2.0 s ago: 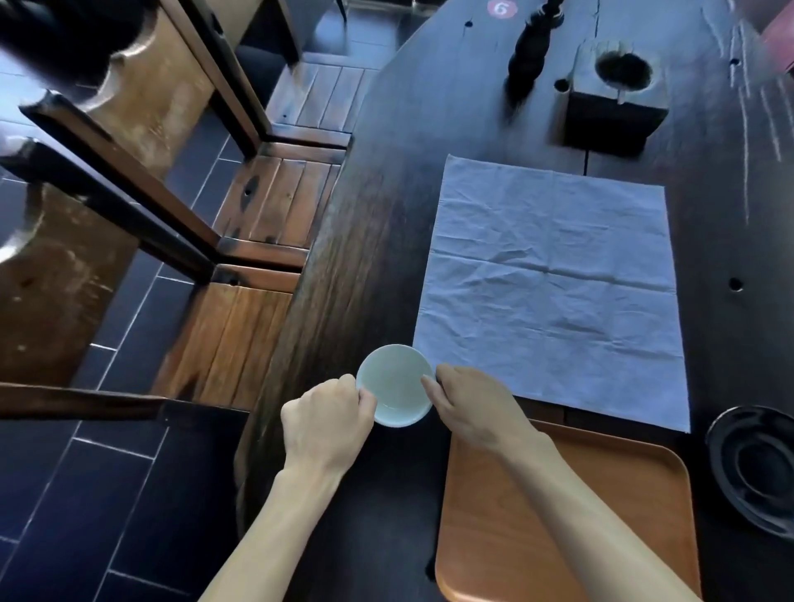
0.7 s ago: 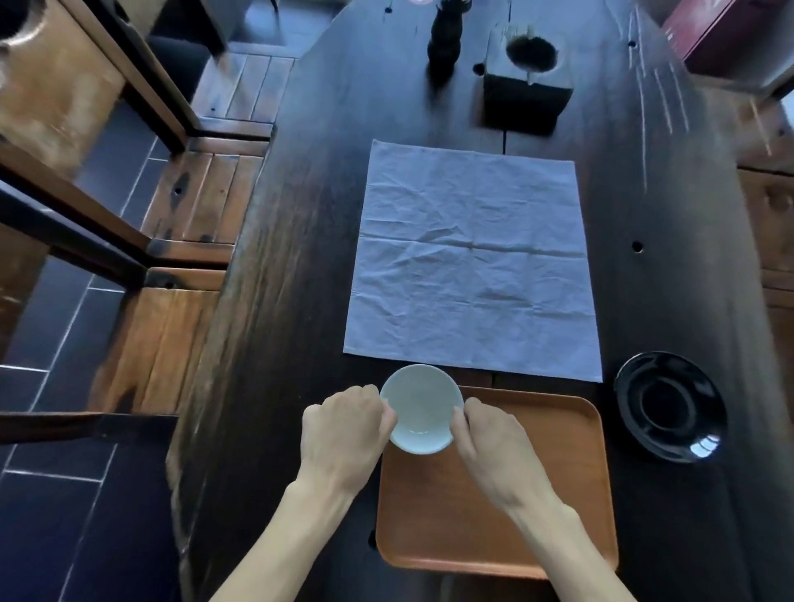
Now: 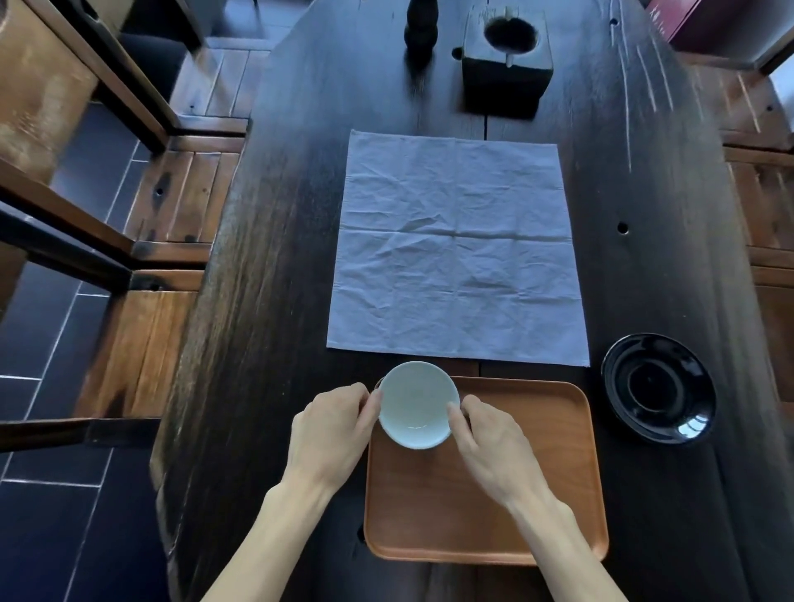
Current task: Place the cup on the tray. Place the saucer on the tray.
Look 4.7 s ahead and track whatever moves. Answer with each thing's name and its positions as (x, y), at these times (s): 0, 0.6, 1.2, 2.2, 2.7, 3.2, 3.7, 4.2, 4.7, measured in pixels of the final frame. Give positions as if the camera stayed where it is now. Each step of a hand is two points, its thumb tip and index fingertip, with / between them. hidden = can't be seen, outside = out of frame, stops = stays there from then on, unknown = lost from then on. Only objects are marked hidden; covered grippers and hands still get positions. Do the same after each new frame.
left hand: (379, 384)/(355, 420) (368, 405)/(371, 416) (360, 413)/(361, 444) (370, 400)/(341, 429) (369, 398)/(345, 427) (368, 398)/(347, 427) (348, 381)/(332, 417) (419, 424)/(408, 456) (570, 429)/(564, 449)
right hand: (452, 403)/(471, 435) (451, 414)/(474, 450) (440, 375)/(454, 410) (440, 401)/(450, 423) (441, 402)/(449, 425) (440, 404)/(451, 428) (481, 398)/(480, 415) (549, 445)/(553, 464) (725, 475)/(725, 500)

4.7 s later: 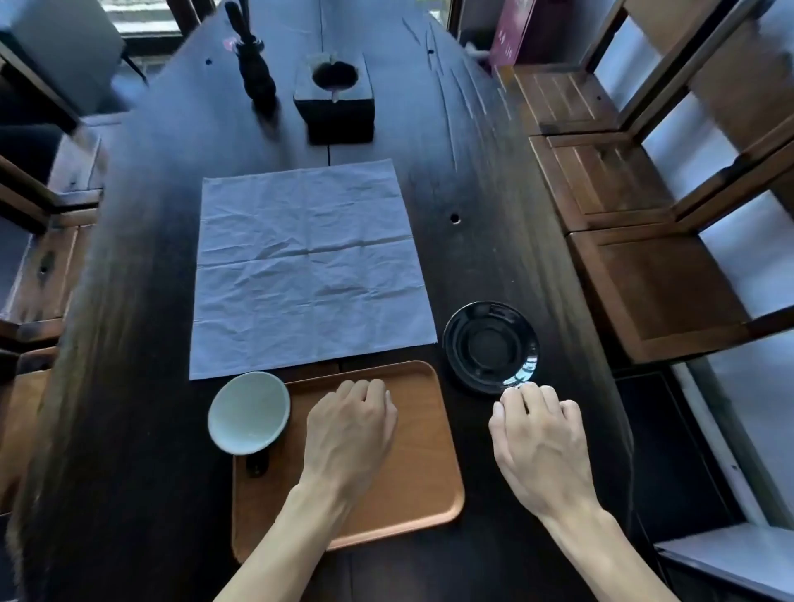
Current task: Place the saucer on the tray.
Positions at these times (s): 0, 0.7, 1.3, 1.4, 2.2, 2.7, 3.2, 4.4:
glossy black saucer: (490, 348) (490, 348) (492, 348) (493, 348) (448, 374) (397, 411) stops
left hand: (383, 396)/(376, 414) (452, 330)/(440, 346) (452, 332)/(438, 351) (452, 332)/(438, 350) (394, 367)/(390, 395) (343, 414)/(337, 443) (343, 408)/(336, 434) (348, 391)/(342, 414)
right hand: (511, 403)/(517, 424) (549, 344)/(557, 363) (540, 351)/(549, 371) (540, 350)/(548, 371) (506, 367)/(522, 396) (451, 397)/(466, 423) (443, 393)/(457, 418) (450, 407)/(464, 433)

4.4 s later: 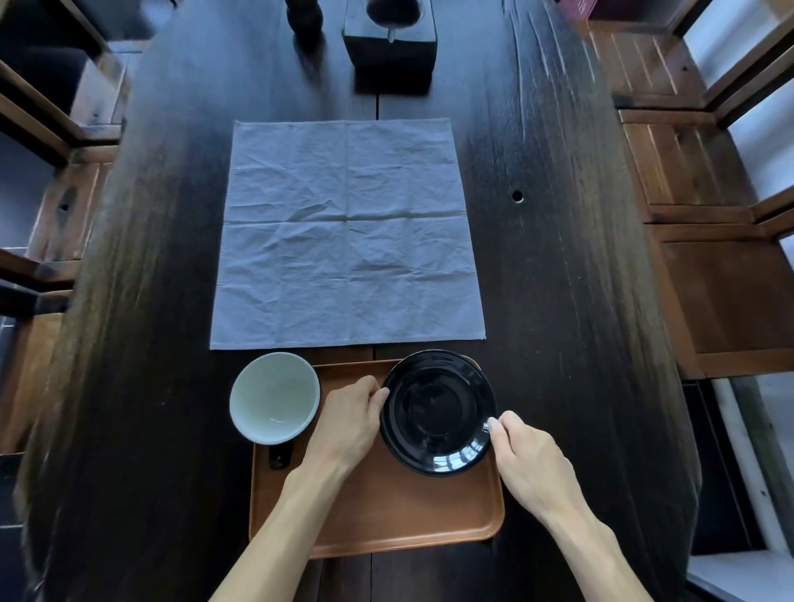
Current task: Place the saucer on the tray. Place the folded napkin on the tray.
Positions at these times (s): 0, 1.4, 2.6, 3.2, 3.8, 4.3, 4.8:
pale blue cloth napkin: (346, 221) (346, 221) (346, 221) (346, 221) (346, 221) (352, 237) (353, 236)
left hand: (384, 385)/(376, 411) (382, 399)/(379, 426) (321, 391)/(310, 428) (238, 238)/(221, 265) (246, 142)/(249, 155) (245, 117)/(246, 116) (239, 127)/(236, 122)
right hand: (498, 418)/(513, 451) (498, 405)/(510, 437) (507, 364)/(522, 386) (427, 249)/(439, 271) (430, 146)/(437, 160) (434, 114)/(435, 110) (439, 119)/(443, 126)

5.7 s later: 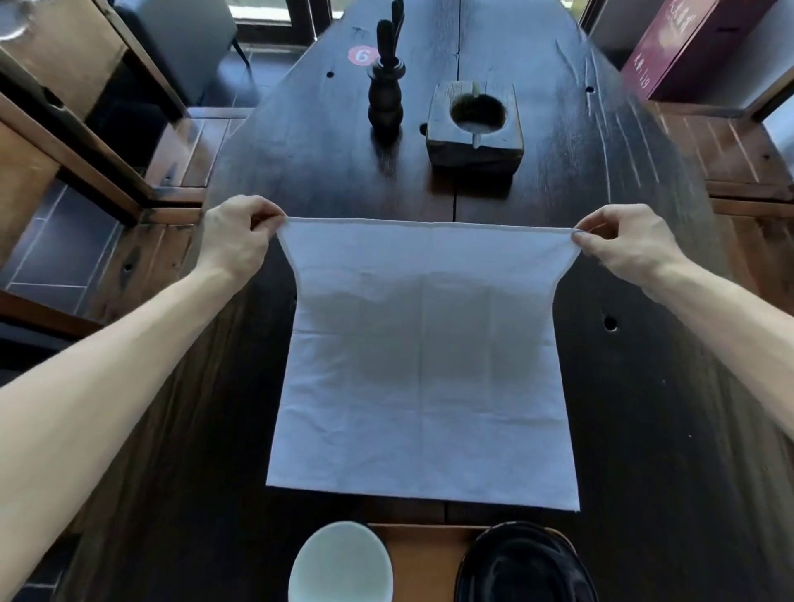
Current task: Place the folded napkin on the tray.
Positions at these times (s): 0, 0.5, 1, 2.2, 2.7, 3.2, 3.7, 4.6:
pale blue cloth napkin: (422, 359) (424, 404) (425, 413) (424, 424) (427, 424) (428, 417) (444, 389) (476, 366)
left hand: (275, 218)/(279, 215) (258, 322)/(266, 319) (247, 417)/(259, 411) (259, 492)/(274, 494) (372, 402)/(380, 386) (432, 392)/(438, 353) (425, 332)/(420, 304) (423, 232)/(418, 230)
right hand: (573, 234)/(574, 234) (602, 319)/(602, 319) (612, 441)/(612, 438) (594, 532)/(572, 534) (535, 447)/(532, 444) (508, 418)/(522, 403) (511, 331)/(505, 314) (546, 255)/(553, 254)

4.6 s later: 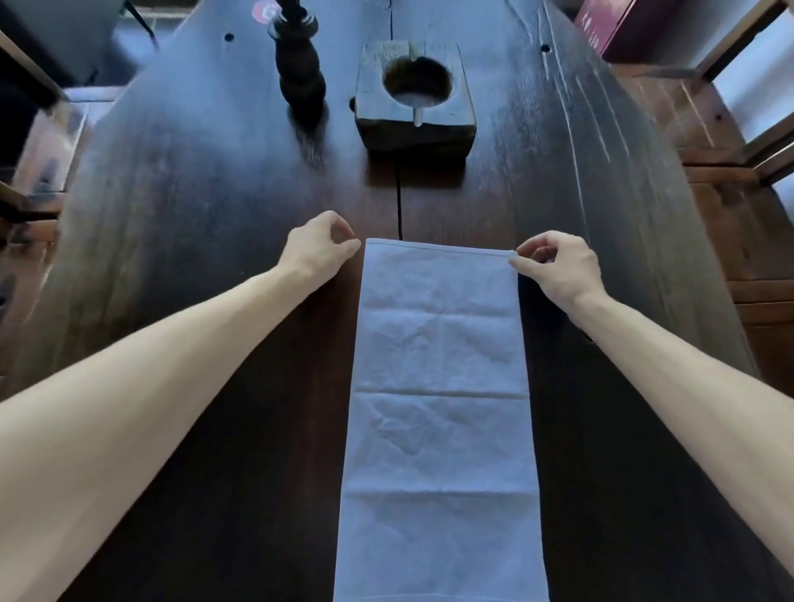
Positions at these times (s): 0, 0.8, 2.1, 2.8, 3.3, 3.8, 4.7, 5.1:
pale blue cloth napkin: (440, 397) (439, 400) (413, 436) (423, 478) (423, 457) stops
left hand: (359, 241)/(352, 237) (371, 240)/(368, 238) (287, 295)/(300, 295) (323, 534)/(332, 540) (320, 559)/(329, 573) (335, 441)/(351, 403) (357, 489)/(349, 442) (344, 471)/(336, 441)
right hand: (512, 257)/(520, 254) (507, 251)/(512, 259) (539, 292)/(534, 285) (550, 504)/(543, 502) (537, 545)/(528, 547) (516, 425)/(503, 410) (493, 459)/(490, 414) (493, 454)/(494, 423)

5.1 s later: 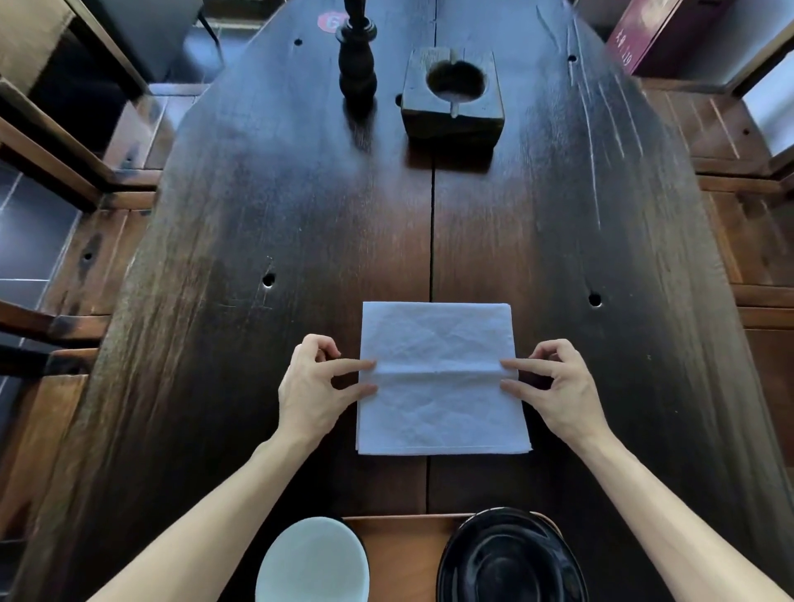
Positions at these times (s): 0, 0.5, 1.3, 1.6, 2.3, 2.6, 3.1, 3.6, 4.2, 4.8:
pale blue cloth napkin: (440, 375) (437, 363) (421, 379) (418, 397) (424, 389) (425, 387) (434, 382) (398, 383) (444, 380) (388, 378)
left hand: (376, 387)/(371, 362) (374, 362)/(369, 355) (339, 324)/(334, 335) (342, 348)/(334, 355) (375, 417)/(381, 374) (352, 408)/(356, 366) (365, 409)/(363, 359) (370, 406)/(360, 348) (402, 420)/(419, 383) (369, 415)/(364, 365)
right hand: (501, 387)/(503, 361) (495, 361)/(498, 353) (501, 350)/(506, 355) (485, 360)/(489, 360) (475, 398)/(474, 361) (482, 399)/(517, 376) (490, 382)/(508, 376) (424, 368)/(434, 330) (523, 376)/(524, 348) (381, 402)/(385, 368)

